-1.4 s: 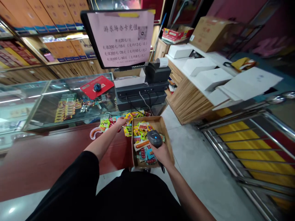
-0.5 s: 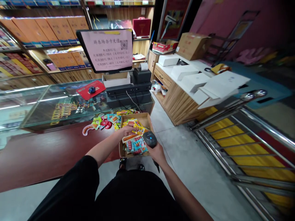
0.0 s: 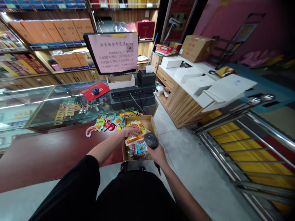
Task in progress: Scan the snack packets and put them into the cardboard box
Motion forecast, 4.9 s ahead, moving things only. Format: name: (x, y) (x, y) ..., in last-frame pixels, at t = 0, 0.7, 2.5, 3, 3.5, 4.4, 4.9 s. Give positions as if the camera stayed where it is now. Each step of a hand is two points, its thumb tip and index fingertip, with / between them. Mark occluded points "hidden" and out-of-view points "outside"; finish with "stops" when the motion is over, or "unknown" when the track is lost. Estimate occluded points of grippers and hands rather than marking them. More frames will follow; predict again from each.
black handheld barcode scanner: (151, 141) (133, 129) (150, 139) (147, 138) (135, 129) (132, 127) (143, 135)
small yellow-orange snack packet: (127, 115) (116, 118) (137, 123) (136, 122) hidden hidden hidden
light blue snack packet: hidden (113, 119) (113, 119) (113, 119) (116, 119) (117, 120) (131, 123)
left hand: (141, 130)/(138, 129) (119, 125)/(118, 122) (141, 127)/(136, 129) (138, 125)/(136, 125) (117, 119)/(115, 118) (116, 119)/(114, 119) (131, 122)/(128, 121)
right hand: (147, 145)/(150, 142) (129, 132)/(132, 132) (146, 143)/(149, 140) (143, 141)/(146, 139) (131, 132)/(134, 132) (128, 130)/(131, 130) (140, 139)/(142, 136)

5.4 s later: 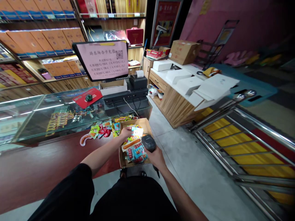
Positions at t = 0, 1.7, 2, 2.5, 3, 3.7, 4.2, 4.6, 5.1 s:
black handheld barcode scanner: (148, 143) (126, 130) (127, 131) (128, 130) (139, 136) (154, 143) (139, 138) (126, 132) (125, 131)
light blue snack packet: hidden (118, 127) (120, 127) (117, 129) (125, 126) (142, 130) (142, 134) (143, 136) (143, 136)
left hand: (137, 132)/(134, 131) (117, 125)/(117, 124) (119, 126)/(118, 123) (116, 129)/(115, 127) (125, 127)/(123, 126) (144, 132)/(139, 130) (126, 128)/(124, 129) (114, 128)/(113, 128) (117, 138)/(117, 132)
right hand: (145, 147)/(147, 145) (123, 133)/(126, 133) (123, 133)/(127, 133) (124, 133)/(128, 133) (135, 141)/(137, 138) (150, 147)/(152, 146) (135, 142)/(138, 140) (122, 136)/(125, 135) (121, 134)/(125, 134)

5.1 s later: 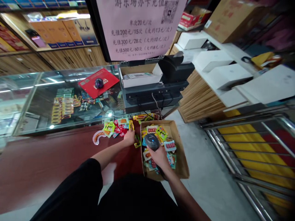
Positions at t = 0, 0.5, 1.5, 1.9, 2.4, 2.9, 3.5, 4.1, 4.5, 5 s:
black handheld barcode scanner: (152, 142) (154, 142) (207, 175) (199, 171) (168, 156) (150, 144) (153, 145) (186, 161) (211, 174) (198, 169)
lime green snack packet: (137, 141) (135, 134) (174, 139) (166, 144) (166, 144) (166, 144) (166, 144) hidden hidden hidden
long yellow snack packet: (131, 126) (131, 126) (131, 126) (131, 126) (131, 126) (131, 126) (132, 132) (158, 132) (179, 140) (168, 139)
left hand: (137, 142)/(135, 134) (135, 137)/(135, 132) (188, 151)/(182, 148) (186, 152)/(178, 147) (150, 139)/(146, 137) (131, 134)/(129, 132) (132, 137)/(131, 132) (167, 136)/(162, 135) (189, 146)/(185, 145) (180, 146)/(174, 145)
right hand: (148, 146)/(150, 143) (150, 147)/(152, 144) (205, 183)/(201, 174) (196, 179)/(194, 170) (165, 163)/(166, 157) (147, 149)/(149, 145) (150, 149)/(151, 146) (182, 169)/(181, 161) (207, 182)/(204, 174) (195, 177)/(192, 167)

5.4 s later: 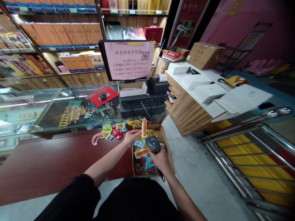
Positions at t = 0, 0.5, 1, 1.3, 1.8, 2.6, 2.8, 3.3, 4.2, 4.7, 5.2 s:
black handheld barcode scanner: (153, 145) (141, 137) (143, 135) (142, 136) (151, 146) (180, 164) (179, 163) (177, 164) (172, 163) (169, 160) (139, 145)
long orange and yellow snack stick: (134, 123) (134, 123) (134, 123) (135, 122) (133, 130) (157, 151) (158, 154) (150, 149) (151, 151) (152, 152) (144, 148)
left hand: (142, 132)/(140, 131) (131, 125)/(130, 125) (130, 119)/(130, 122) (130, 121)/(130, 123) (128, 133)/(126, 130) (151, 145)/(148, 142) (152, 144)/(149, 143) (146, 143)/(145, 142) unknown
right hand: (149, 148)/(151, 145) (138, 139)/(140, 138) (139, 136)/(142, 137) (138, 138)/(140, 138) (147, 150)/(149, 148) (176, 170)/(176, 165) (175, 169)/(175, 165) (173, 169)/(173, 164) (170, 168)/(169, 163) (166, 166)/(167, 162) (135, 150)/(138, 148)

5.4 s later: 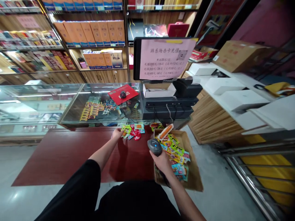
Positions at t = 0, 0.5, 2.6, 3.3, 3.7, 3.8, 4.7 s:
black handheld barcode scanner: (154, 147) (146, 146) (174, 161) (144, 146) (145, 144) (147, 145) (201, 176)
long orange and yellow snack stick: (174, 156) (165, 150) (165, 150) (165, 150) (165, 150) (165, 150) hidden
small green and orange snack packet: (130, 136) (130, 136) (130, 136) (130, 136) (144, 141) (148, 142) (189, 156)
left hand: (125, 131)/(122, 130) (128, 132)/(125, 129) (155, 144)/(151, 142) (128, 138)/(124, 138) unknown
right hand: (151, 151)/(153, 149) (143, 149)/(146, 147) (171, 167)/(172, 163) (141, 149)/(144, 147) (142, 147)/(145, 146) (144, 147)/(146, 146) (199, 182)/(198, 177)

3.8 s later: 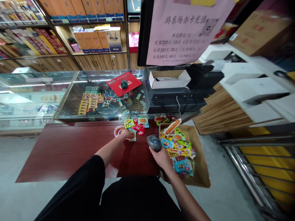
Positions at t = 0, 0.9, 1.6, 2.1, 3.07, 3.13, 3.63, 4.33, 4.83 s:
black handheld barcode scanner: (154, 143) (216, 179) (208, 172) (167, 150) (150, 142) (153, 143) (199, 167) (231, 184) (220, 177)
small green and orange snack packet: (154, 143) (205, 158) (196, 153) hidden hidden hidden hidden hidden hidden
curved red and white sausage packet: (118, 130) (118, 130) (118, 130) (118, 130) (123, 135) (126, 137) (178, 144) (207, 160) (205, 163)
right hand: (151, 147)/(153, 144) (214, 185)/(211, 178) (205, 179)/(204, 171) (164, 155)/(165, 150) (148, 146)/(150, 142) (150, 148)/(152, 144) (196, 174)/(195, 167) (229, 191)/(225, 182) (217, 184)/(214, 177)

